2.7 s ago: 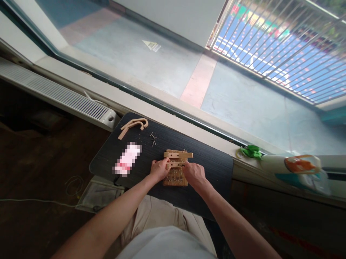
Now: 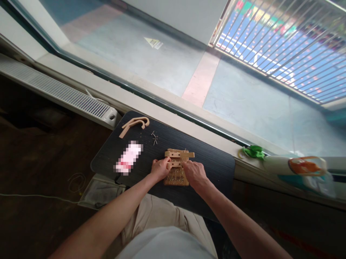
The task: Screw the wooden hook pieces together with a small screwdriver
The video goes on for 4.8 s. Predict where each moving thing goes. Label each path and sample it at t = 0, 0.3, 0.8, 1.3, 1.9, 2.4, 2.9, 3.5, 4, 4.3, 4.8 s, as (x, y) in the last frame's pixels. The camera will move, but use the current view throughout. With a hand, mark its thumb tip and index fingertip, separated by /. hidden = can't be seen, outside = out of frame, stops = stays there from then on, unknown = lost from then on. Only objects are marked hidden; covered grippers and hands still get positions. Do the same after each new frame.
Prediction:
small black screwdriver: hidden hidden hidden (186, 164) (187, 164) (189, 163) (191, 163) (186, 181) (183, 180) (184, 179) (180, 184)
wooden hook piece: (176, 164) (177, 163) (176, 164) (176, 164) (176, 164) (175, 164) (176, 164) (174, 177) stops
left hand: (172, 166)/(170, 162) (172, 166)/(170, 162) (172, 165)/(171, 162) (173, 165)/(171, 162) (169, 166)/(171, 162) (169, 166)/(170, 161) (171, 168)/(171, 161) (168, 180)/(169, 175) stops
right hand: (188, 166)/(185, 169) (186, 166)/(185, 170) (187, 166)/(184, 170) (186, 164)/(188, 167) (188, 165)/(188, 167) (187, 161)/(188, 163) (190, 161)/(192, 161) (184, 180)/(185, 180) (181, 178)/(182, 179) (181, 177)/(183, 178) (184, 185)/(182, 186)

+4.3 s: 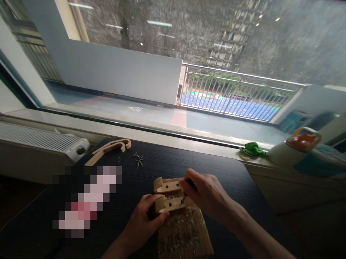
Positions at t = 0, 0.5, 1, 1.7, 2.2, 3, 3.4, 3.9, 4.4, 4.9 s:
small black screwdriver: (189, 184) (186, 192) (184, 193) (186, 194) (185, 193) (185, 192) (187, 191) (186, 190) (186, 192) (187, 193)
right hand: (183, 180)/(187, 186) (192, 189)/(190, 195) (189, 190)/(192, 194) (190, 191)/(194, 194) (188, 192)/(191, 195) (186, 189)/(190, 192) (193, 190)/(194, 194) (186, 183)/(191, 187) (186, 187)/(191, 192) (192, 190)/(194, 196)

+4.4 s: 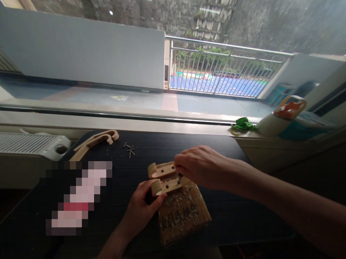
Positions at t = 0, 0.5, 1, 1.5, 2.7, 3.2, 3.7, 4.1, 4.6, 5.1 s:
small black screwdriver: (180, 174) (181, 174) (182, 169) (181, 168) (184, 168) (184, 167) (184, 168) (187, 170) (184, 166) (184, 168)
right hand: (179, 169)/(185, 173) (186, 171)/(188, 176) (180, 167)/(184, 168) (178, 163)/(181, 167) (179, 167)/(181, 166) (181, 163)/(184, 165) (180, 166)/(180, 168) (184, 167)/(181, 167) (181, 160)/(182, 165) (183, 167)/(181, 168)

